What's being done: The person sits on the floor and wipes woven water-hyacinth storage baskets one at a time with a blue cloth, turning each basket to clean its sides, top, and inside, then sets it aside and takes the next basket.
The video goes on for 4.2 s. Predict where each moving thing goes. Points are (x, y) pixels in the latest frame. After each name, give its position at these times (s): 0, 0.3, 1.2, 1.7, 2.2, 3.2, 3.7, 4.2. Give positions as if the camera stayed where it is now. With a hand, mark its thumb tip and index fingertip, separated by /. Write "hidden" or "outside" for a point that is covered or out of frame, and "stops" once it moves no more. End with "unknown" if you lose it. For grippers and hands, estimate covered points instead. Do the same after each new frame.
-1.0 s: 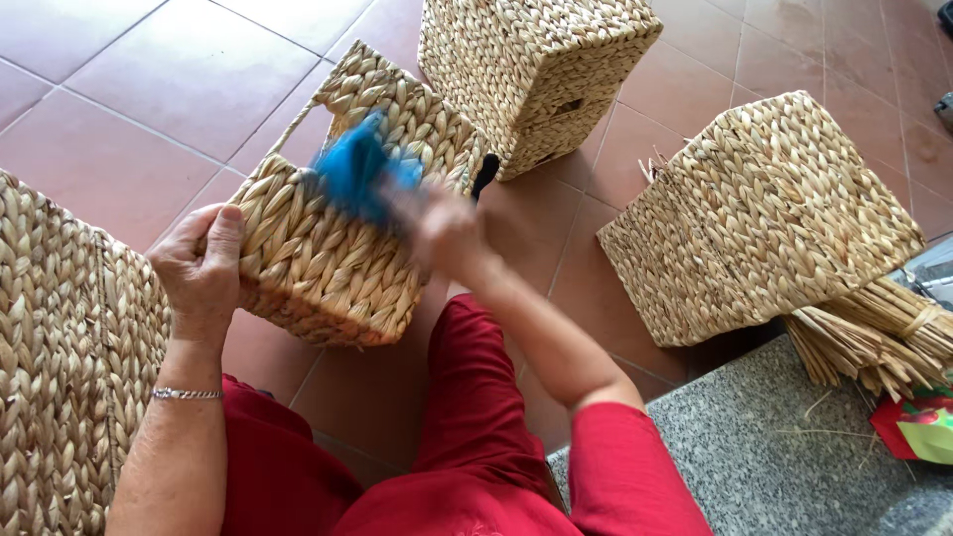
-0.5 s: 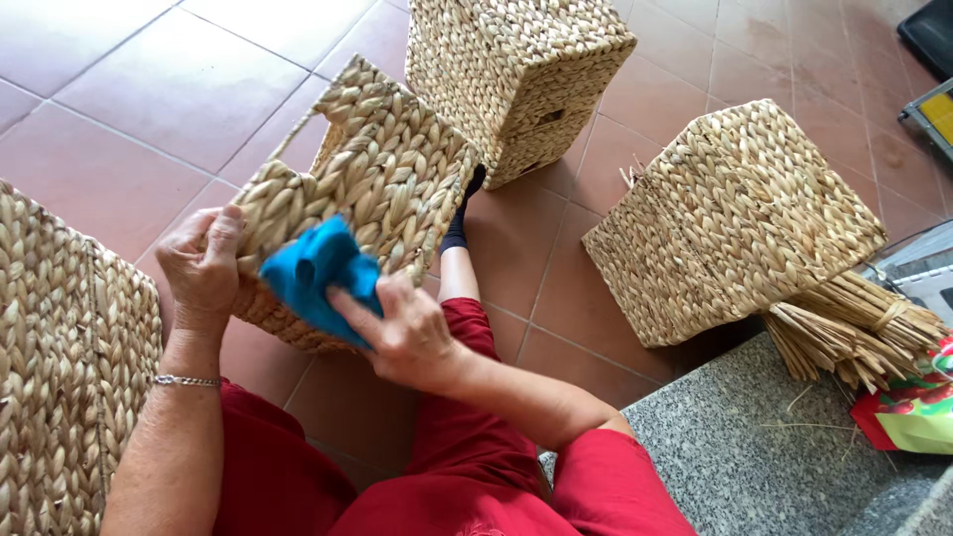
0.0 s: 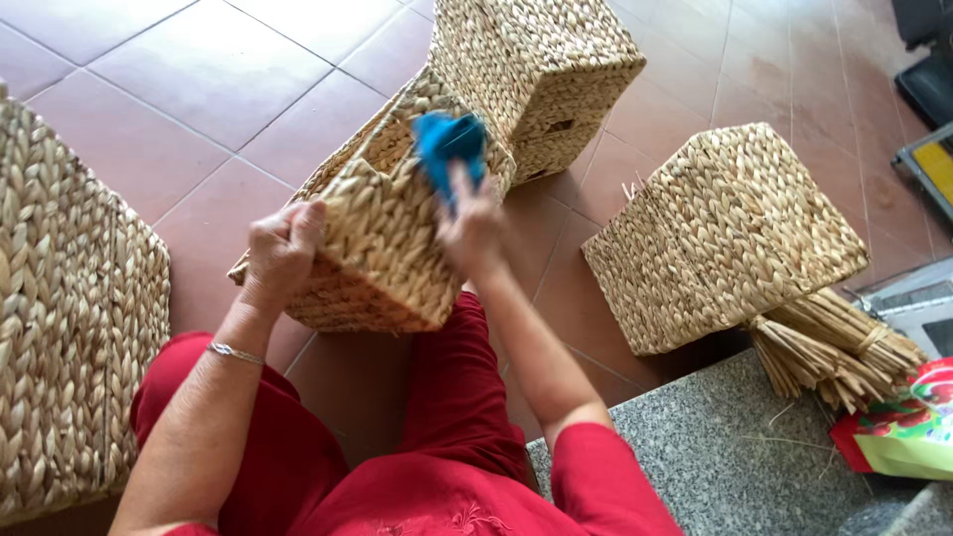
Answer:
small woven water-hyacinth basket: (380, 216) (396, 203) (324, 268) (343, 262) (366, 229) (357, 244) (360, 238) (347, 269)
blue cloth: (448, 152) (353, 241) (487, 200) (498, 216) (376, 323) (307, 293) (293, 304) hidden
left hand: (318, 202)/(319, 226) (292, 211)/(308, 221) (332, 148)/(326, 148) (324, 144)/(305, 178) (266, 320)/(269, 323) (263, 298)/(268, 296) (247, 297)/(258, 314) (247, 306)/(251, 329)
right hand: (439, 200)/(455, 156) (386, 290)/(377, 257) (484, 223)/(495, 194) (494, 245)/(510, 214) (387, 364)/(390, 328) (347, 307)/(328, 297) (333, 325)/(317, 302) unknown

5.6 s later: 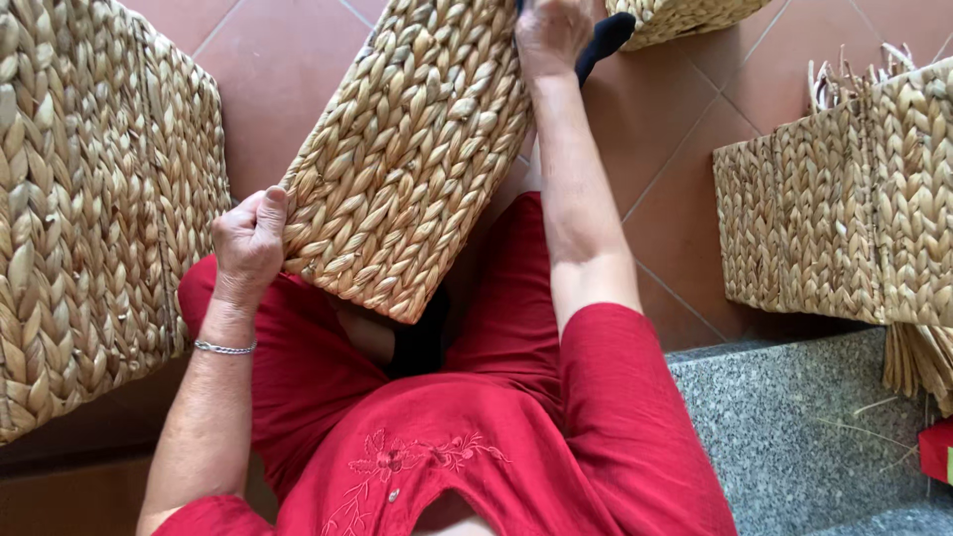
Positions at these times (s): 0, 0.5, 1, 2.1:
small woven water-hyacinth basket: (405, 149) (387, 147) (418, 96) (424, 111)
blue cloth: hidden (394, 164) (379, 129) (418, 88)
left hand: (278, 190)/(284, 210) (240, 174)/(244, 206) (277, 169)/(290, 181) (298, 163)/(305, 168)

